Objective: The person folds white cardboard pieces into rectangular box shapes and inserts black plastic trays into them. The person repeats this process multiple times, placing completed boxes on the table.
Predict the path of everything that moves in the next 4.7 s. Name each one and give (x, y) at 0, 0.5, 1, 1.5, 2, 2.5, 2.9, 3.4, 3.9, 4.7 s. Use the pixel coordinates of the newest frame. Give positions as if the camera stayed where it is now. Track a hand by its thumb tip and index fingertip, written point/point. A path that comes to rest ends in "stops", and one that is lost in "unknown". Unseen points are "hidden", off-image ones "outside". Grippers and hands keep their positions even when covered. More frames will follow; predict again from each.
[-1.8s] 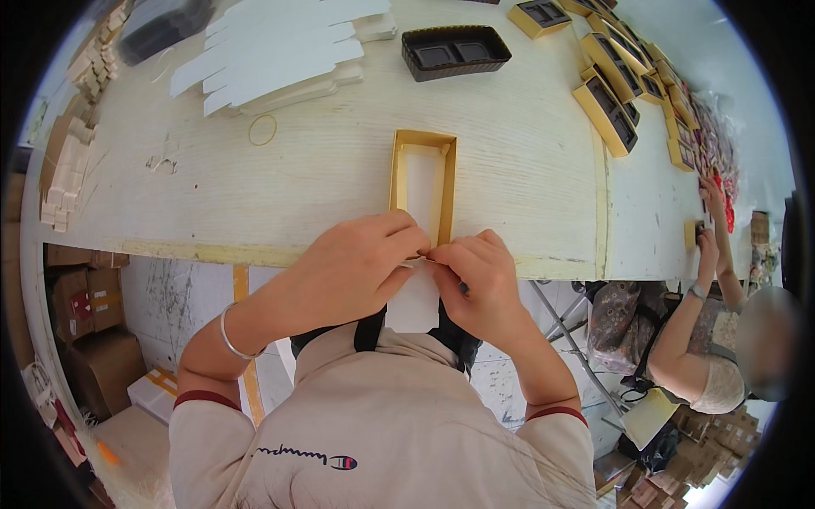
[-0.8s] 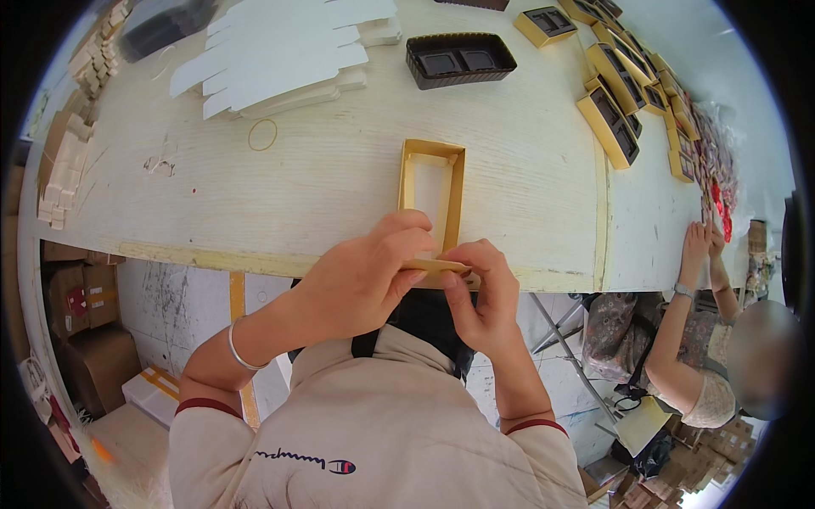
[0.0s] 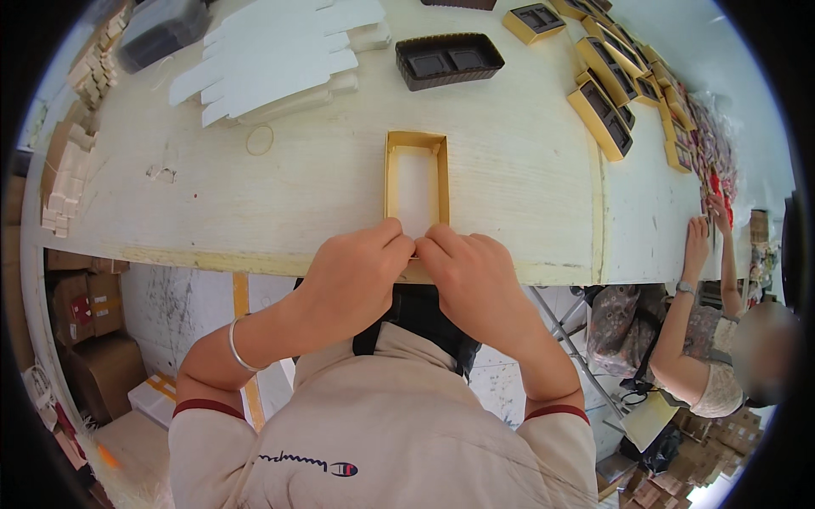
gold cardboard box: (416, 197) (393, 221) (403, 218) (402, 212) (415, 233) (409, 222) (413, 229) (413, 230) (398, 237) (405, 222)
black plastic tray: (448, 59) (448, 59) (454, 62) (508, 23) (413, 225) (451, 238) (412, 220) (407, 222) (395, 228) (404, 213)
left hand: (382, 266)/(396, 258) (369, 252)/(404, 189) (382, 262)/(384, 173) (377, 276)/(342, 139) (388, 268)/(393, 178) (381, 275)/(380, 153) (386, 276)/(396, 178) (378, 261)/(383, 183) (369, 273)/(372, 197) (357, 233)/(392, 212)
right hand: (437, 270)/(435, 265) (471, 241)/(439, 229) (478, 76)/(478, 75) (544, 43)/(538, 50) (426, 155)/(430, 136) (487, 261)/(473, 211) (448, 247)/(434, 204) (467, 262)/(461, 197) (459, 249)/(442, 215) (426, 246)/(450, 219)

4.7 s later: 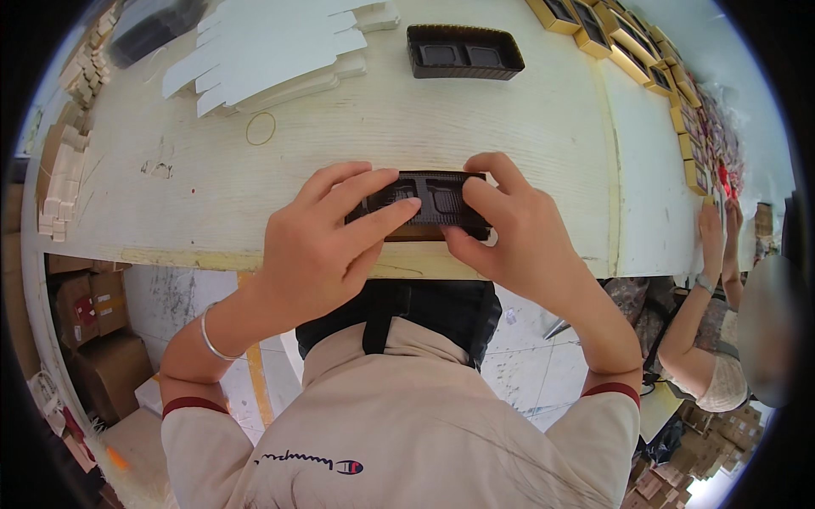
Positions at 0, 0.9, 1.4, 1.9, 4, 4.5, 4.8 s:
gold cardboard box: (420, 214) (423, 209) (423, 210) (426, 212) (454, 189) (457, 209) (470, 201)
black plastic tray: (420, 205) (423, 207) (424, 207) (427, 210) (454, 187) (457, 207) (471, 198)
left hand: (369, 227)/(407, 204) (353, 240)/(383, 220) (352, 245)/(369, 221) (363, 248)/(377, 224) (408, 185)/(411, 156) (419, 221)/(442, 161) (430, 241)/(445, 180)
right hand: (442, 239)/(468, 210) (477, 237)/(461, 200) (477, 255)/(461, 206) (478, 260)/(467, 210) (482, 186)/(476, 143) (468, 204)/(469, 151) (481, 236)/(489, 189)

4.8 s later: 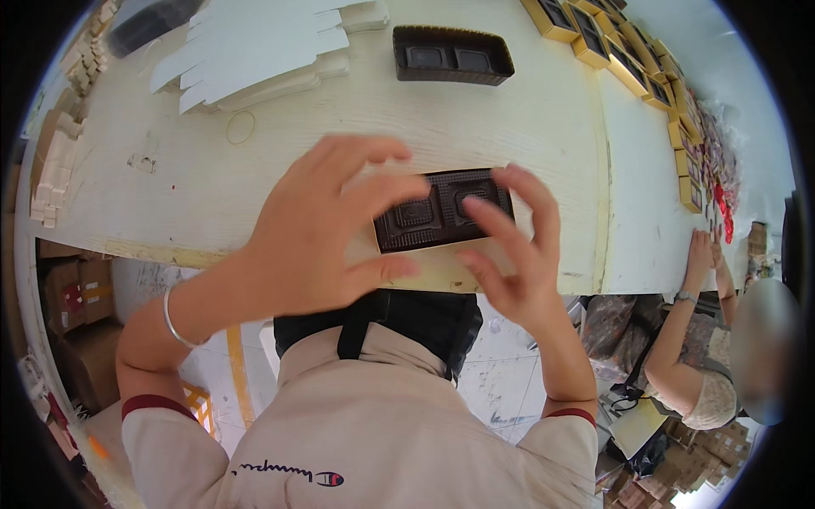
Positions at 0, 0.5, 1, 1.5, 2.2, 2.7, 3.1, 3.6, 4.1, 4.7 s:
gold cardboard box: (443, 211) (437, 217) (437, 222) (522, 174) (614, 124) (614, 124) (614, 124) (614, 124) (614, 124) hidden
black plastic tray: (443, 209) (437, 215) (439, 220) (529, 168) (621, 120) (621, 120) (621, 120) (621, 120) (621, 120) hidden
white and gold cardboard box blank: (261, 45) (261, 45) (261, 45) (261, 45) (236, 30) (431, 183) (417, 224) (415, 235) (409, 228) (417, 225)
left hand: (399, 252)/(415, 189) (374, 257)/(383, 231) (380, 262)/(406, 205) (342, 471)/(373, 338) unknown
right hand: (455, 248)/(464, 200) (443, 272)/(447, 229) (456, 267)/(464, 219) (534, 215)/(549, 182) (295, 85)/(297, 53) (459, 267)/(469, 251) (440, 281)/(444, 261) (427, 303)/(435, 296) (429, 286)/(442, 290) (407, 306)/(413, 279)

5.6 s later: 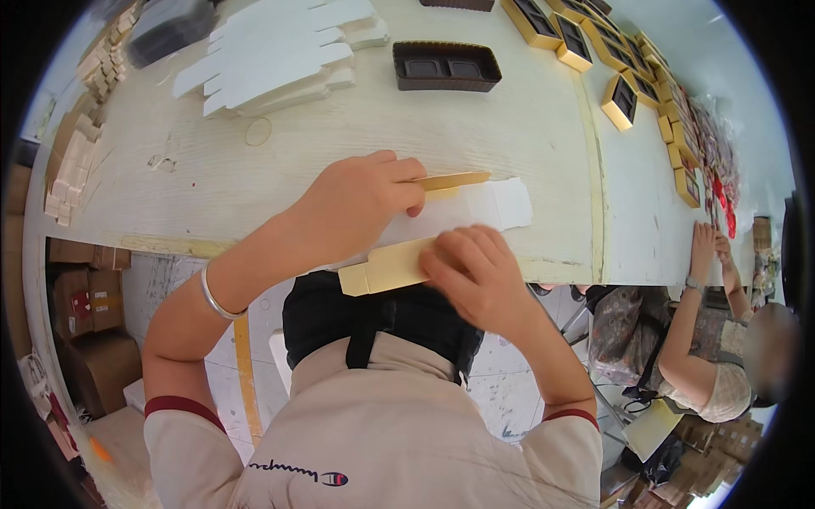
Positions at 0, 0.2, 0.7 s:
left hand: (388, 206)/(399, 211) (391, 216)/(400, 217) (393, 253)/(388, 238)
right hand: (432, 275)/(431, 252) (427, 285)/(429, 261) (449, 241)/(459, 235)

